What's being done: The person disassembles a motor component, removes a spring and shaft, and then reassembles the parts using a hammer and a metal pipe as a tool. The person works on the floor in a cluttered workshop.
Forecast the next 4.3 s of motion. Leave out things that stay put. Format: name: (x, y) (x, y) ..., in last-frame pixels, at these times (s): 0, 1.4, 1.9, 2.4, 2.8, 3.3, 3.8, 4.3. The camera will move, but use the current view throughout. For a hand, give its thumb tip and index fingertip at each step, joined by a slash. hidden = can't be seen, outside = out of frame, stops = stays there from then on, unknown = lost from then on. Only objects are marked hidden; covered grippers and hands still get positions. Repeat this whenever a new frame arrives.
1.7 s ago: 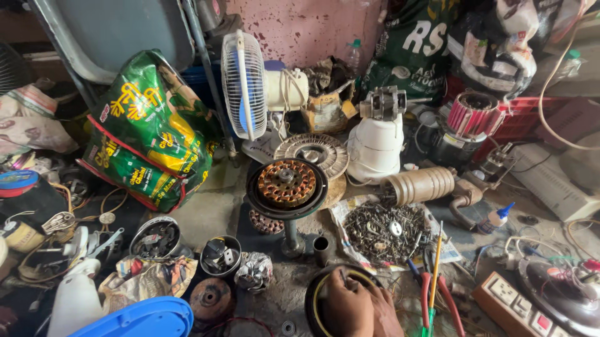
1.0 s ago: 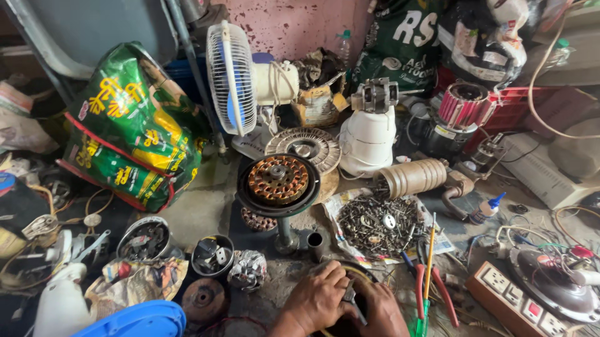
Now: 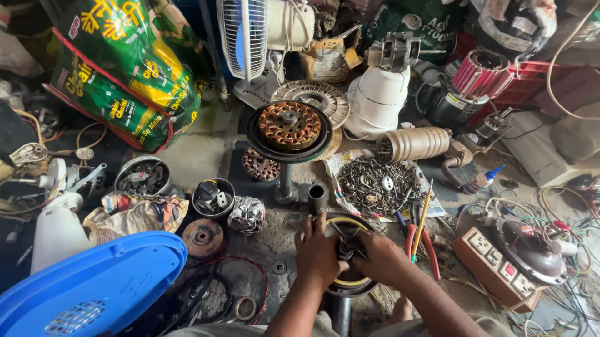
round beige and green fan motor cover: (345, 255) (346, 248) (344, 251) (348, 250) (346, 246) (345, 246) (345, 257) (337, 243)
metal T-handle bearing puller: (346, 247) (363, 234) (343, 230) (354, 243) (365, 239) (356, 228) (353, 248) (354, 237)
left hand: (349, 266)/(338, 240) (369, 243)/(360, 225) (362, 222)/(341, 225) (349, 260)/(349, 228) (372, 240)/(349, 228) (367, 227)/(363, 214) (345, 266)/(364, 231) (372, 241)/(343, 224)
right hand: (358, 261)/(357, 242) (344, 289)/(371, 237) (350, 280)/(369, 239) (342, 287)/(373, 240) (343, 282)/(369, 239) (342, 285)/(369, 242) (346, 288)/(367, 245) (351, 277)/(364, 241)

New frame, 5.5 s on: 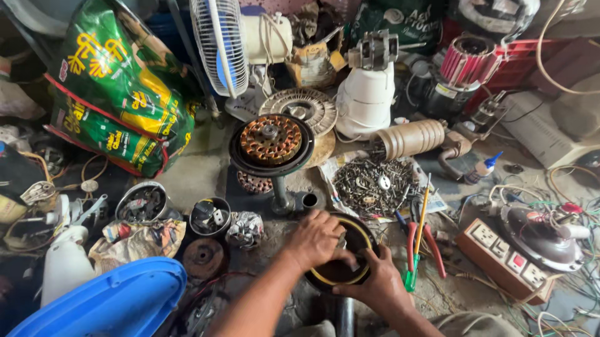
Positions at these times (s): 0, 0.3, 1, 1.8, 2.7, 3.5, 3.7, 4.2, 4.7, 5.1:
round beige and green fan motor cover: (339, 253) (343, 254) (337, 254) (339, 256) (340, 258) (335, 254) (339, 263) (353, 266) (331, 241) (283, 149)
metal T-handle bearing puller: (341, 243) (346, 244) (350, 235) (342, 244) (290, 252) (260, 277) hidden hidden hidden hidden
left hand: (358, 261)/(337, 232) (366, 249)/(344, 225) (355, 236)/(358, 236) (357, 249)/(335, 233) (272, 238)/(289, 242) (272, 279)/(261, 276) (238, 305)/(231, 289) (269, 272)/(250, 239) (251, 228)/(246, 217) (228, 142)/(236, 152)
right hand: (338, 293)/(363, 246) (340, 293)/(362, 247) (339, 293)/(359, 250) (339, 295)/(357, 252) (352, 275)/(358, 244) (332, 301)/(336, 274) (341, 307)/(334, 278) (372, 320)/(363, 302) (364, 223)/(360, 215) (324, 128)/(316, 136)

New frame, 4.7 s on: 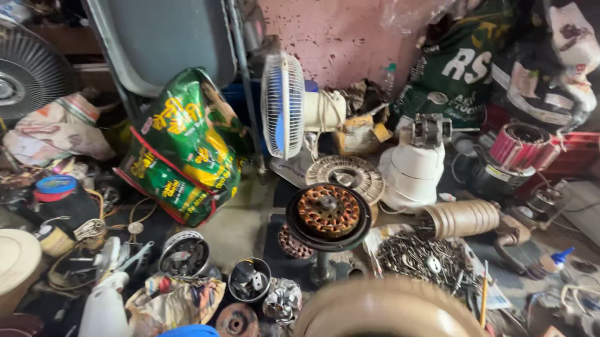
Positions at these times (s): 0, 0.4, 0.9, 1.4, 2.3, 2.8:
round beige and green fan motor cover: (386, 314) (340, 208) (327, 204) stops
short wide metal pipe: hidden hidden hidden (375, 324) (428, 324) (441, 311)
left hand: (305, 286)/(298, 272) (290, 195)/(292, 204) (288, 181)/(287, 192) (288, 182)/(291, 188) (288, 193)/(302, 202) (288, 197)/(315, 202)
right hand: (422, 300)/(415, 288) (385, 194)/(373, 200) (360, 191)/(362, 197) (358, 188)/(365, 196) (411, 334)/(430, 312) (345, 293)/(359, 263)

